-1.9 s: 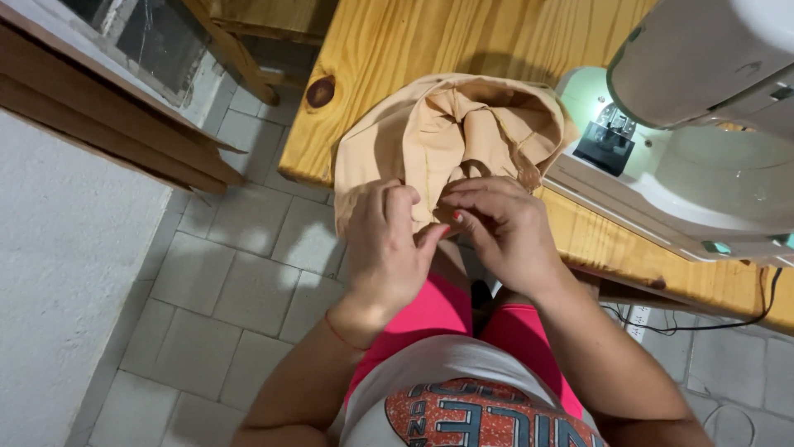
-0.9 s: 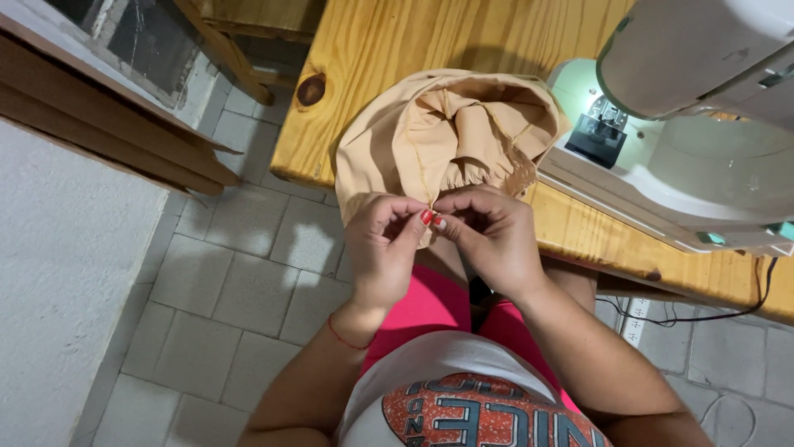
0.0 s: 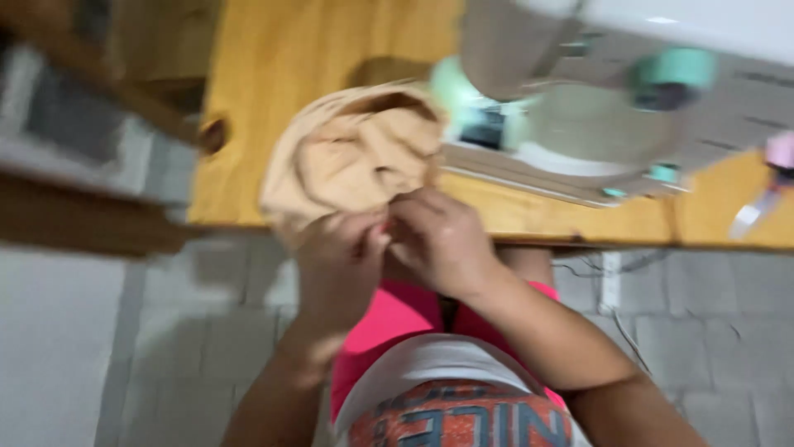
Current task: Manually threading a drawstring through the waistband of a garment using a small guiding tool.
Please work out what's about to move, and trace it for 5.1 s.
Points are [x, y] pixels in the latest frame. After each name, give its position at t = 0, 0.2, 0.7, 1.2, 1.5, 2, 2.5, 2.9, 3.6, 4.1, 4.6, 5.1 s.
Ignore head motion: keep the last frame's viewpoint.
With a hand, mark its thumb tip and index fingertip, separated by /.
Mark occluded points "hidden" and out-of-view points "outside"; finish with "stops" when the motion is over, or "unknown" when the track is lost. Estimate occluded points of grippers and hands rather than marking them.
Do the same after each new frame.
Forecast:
peach fabric shorts: [352, 161] [236, 226] [203, 228] [412, 138] [420, 138] [422, 138] [425, 135] [426, 134] [429, 134] stops
red and black scissors: [769, 196] [769, 196] [769, 196] [647, 236] [581, 257] [559, 236] [563, 230] [569, 230] [574, 229] [572, 228] stops
left hand: [377, 227]/[376, 219] [265, 273]/[267, 266] [250, 263]/[249, 260] [442, 194]/[446, 184] [454, 198]/[453, 192] [456, 200]/[454, 192] [458, 198]/[456, 190] [467, 199]/[464, 194] [470, 197]/[469, 197] [469, 197]/[468, 195] [460, 198]/[465, 202] [457, 197]/[464, 201]
right hand: [395, 237]/[387, 219] [368, 280]/[359, 259] [634, 169]/[585, 144] [747, 314]/[731, 293] [511, 250]/[506, 233] [488, 212]/[490, 206] [491, 208]/[495, 202] [495, 204]/[493, 197] [500, 204]/[495, 198] [498, 205]/[495, 200] [486, 209]/[490, 205] [489, 210]/[489, 207]

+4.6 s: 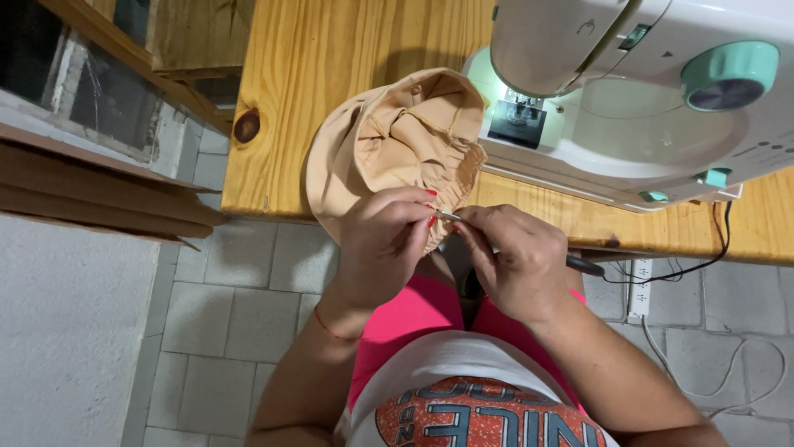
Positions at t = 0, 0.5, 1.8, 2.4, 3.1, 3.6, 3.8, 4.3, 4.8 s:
red and black scissors: [524, 243] [526, 245] [540, 250] [522, 249] [487, 227] [487, 227] [485, 220] [545, 249] [543, 250]
right hand: [458, 221]/[461, 216] [461, 221]/[461, 218] [473, 226]/[458, 210] [460, 226]/[461, 219] [443, 220]/[443, 210] [447, 219]/[447, 209] [454, 215]/[458, 193] [472, 229]/[469, 226] [467, 220]/[466, 217]

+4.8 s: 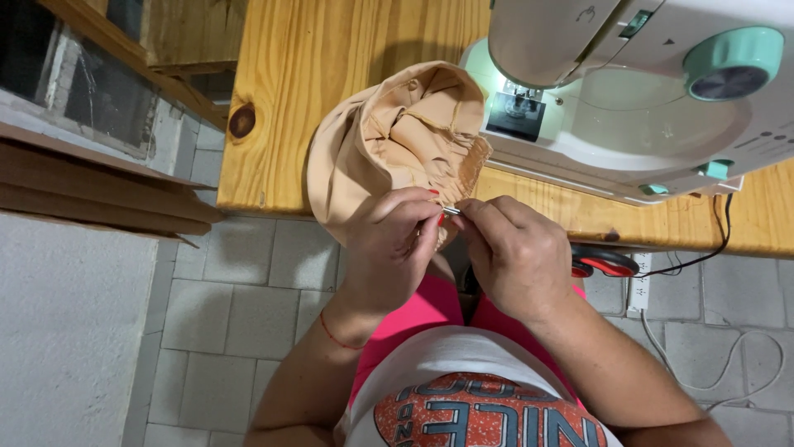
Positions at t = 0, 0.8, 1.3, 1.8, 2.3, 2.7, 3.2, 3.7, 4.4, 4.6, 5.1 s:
red and black scissors: [543, 245] [548, 247] [546, 244] [547, 244] [550, 247] [544, 244] [501, 229] [501, 229] [509, 222] [511, 222] [500, 229]
left hand: [440, 211]/[439, 213] [442, 212]/[442, 214] [441, 212]/[442, 215] [440, 213]/[439, 216] [439, 214]/[439, 216] [443, 215]/[443, 215] [444, 217]/[445, 221] [452, 216]/[446, 214] [456, 223]/[440, 215] [442, 210]/[435, 215] [444, 224]/[437, 217]

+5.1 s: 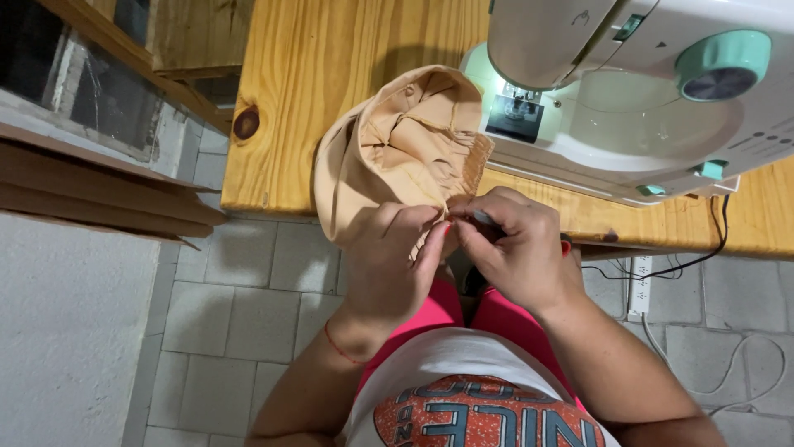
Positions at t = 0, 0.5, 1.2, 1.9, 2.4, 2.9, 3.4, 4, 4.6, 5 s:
red and black scissors: [499, 228] [498, 226] [549, 250] [543, 245] [545, 246] [545, 246] [542, 245] [508, 219] [523, 281] [489, 300]
left hand: [444, 224]/[437, 217] [431, 220]/[433, 226] [442, 215]/[445, 218] [445, 217]/[448, 220] [446, 219]/[447, 222] [447, 217]/[448, 219] [447, 218]/[447, 219] [438, 220]/[436, 224] [443, 206]/[439, 205] [461, 269]/[439, 225]
right hand: [453, 220]/[452, 211] [457, 215]/[457, 210] [480, 231]/[476, 222] [471, 221]/[475, 218] [470, 216]/[471, 212] [471, 216]/[471, 209] [473, 219]/[471, 213] [464, 209]/[465, 207] [468, 257]/[460, 240] [446, 252]/[455, 249]

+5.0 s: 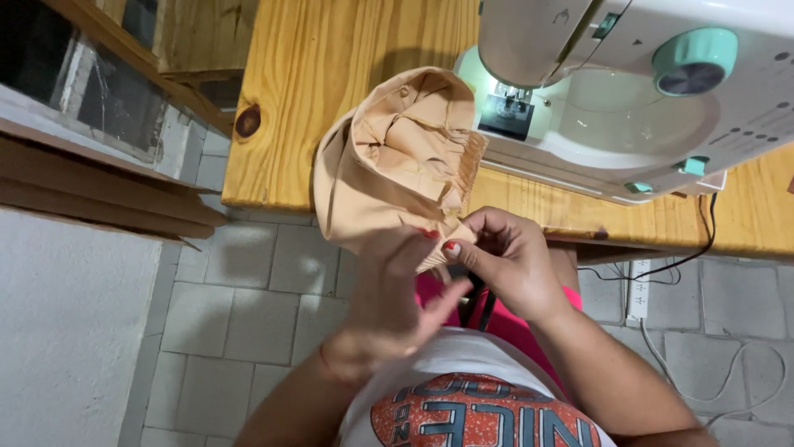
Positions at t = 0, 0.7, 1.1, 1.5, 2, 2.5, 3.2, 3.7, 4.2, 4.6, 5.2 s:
peach fabric shorts: [399, 166] [392, 168] [387, 171] [395, 179] [398, 184] [404, 183] [407, 179] [411, 184] [420, 188] stops
red and black scissors: [481, 293] [470, 249] [458, 245] [460, 254] [462, 245] [473, 225] [485, 238] [486, 234] [492, 227] [489, 224] [497, 231]
left hand: [453, 260]/[432, 217] [401, 219]/[412, 223] [382, 215]/[390, 234] [376, 220]/[380, 209] [390, 219]/[387, 209] [423, 251]/[420, 230] [415, 231]/[417, 202] [410, 226]/[416, 236] [411, 223]/[421, 204] [442, 244]/[420, 203] [428, 237]/[430, 219]
right hand: [440, 246]/[449, 243] [415, 217]/[416, 205] [404, 211]/[408, 208] [406, 199]/[405, 206] [416, 210]/[416, 207] [414, 227]/[423, 215] [442, 224]/[443, 219] [432, 229]/[441, 221] [436, 223]/[452, 214] [432, 225]/[449, 218] [447, 235]/[457, 225]

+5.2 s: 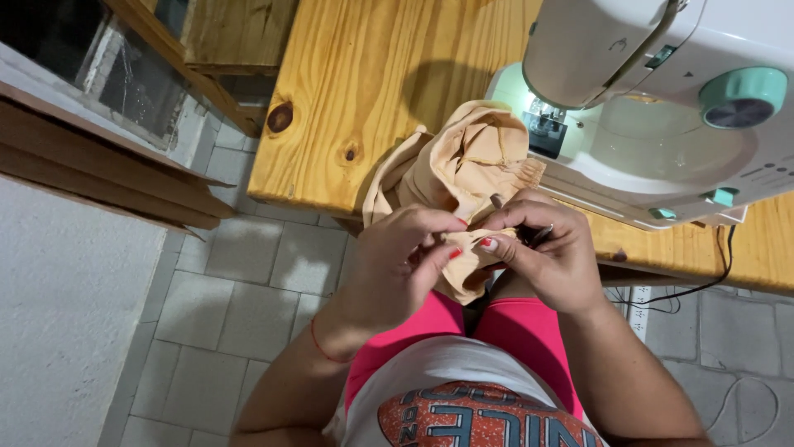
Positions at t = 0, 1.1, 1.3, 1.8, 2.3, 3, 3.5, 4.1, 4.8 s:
peach fabric shorts: [454, 194] [442, 187] [442, 181] [445, 183] [436, 174] [368, 172] [403, 154] [353, 118] [366, 126]
red and black scissors: [526, 243] [515, 241] [527, 233] [544, 219] [558, 246] [565, 252] [503, 244] [533, 161] [498, 246]
left hand: [461, 244]/[464, 226] [458, 258]/[446, 204] [418, 241]/[425, 215] [445, 264]/[451, 270] [395, 159]/[389, 191] [467, 147]/[500, 136] [362, 51]/[385, 41] [403, 190]/[383, 214] [425, 193]/[431, 196]
right hand: [476, 243]/[486, 235] [489, 184]/[483, 186] [520, 163]/[514, 169] [514, 151]/[518, 147] [488, 228]/[482, 196] [488, 228]/[484, 214] [395, 246]/[407, 213] [421, 146]/[425, 143] [445, 211]/[440, 197]

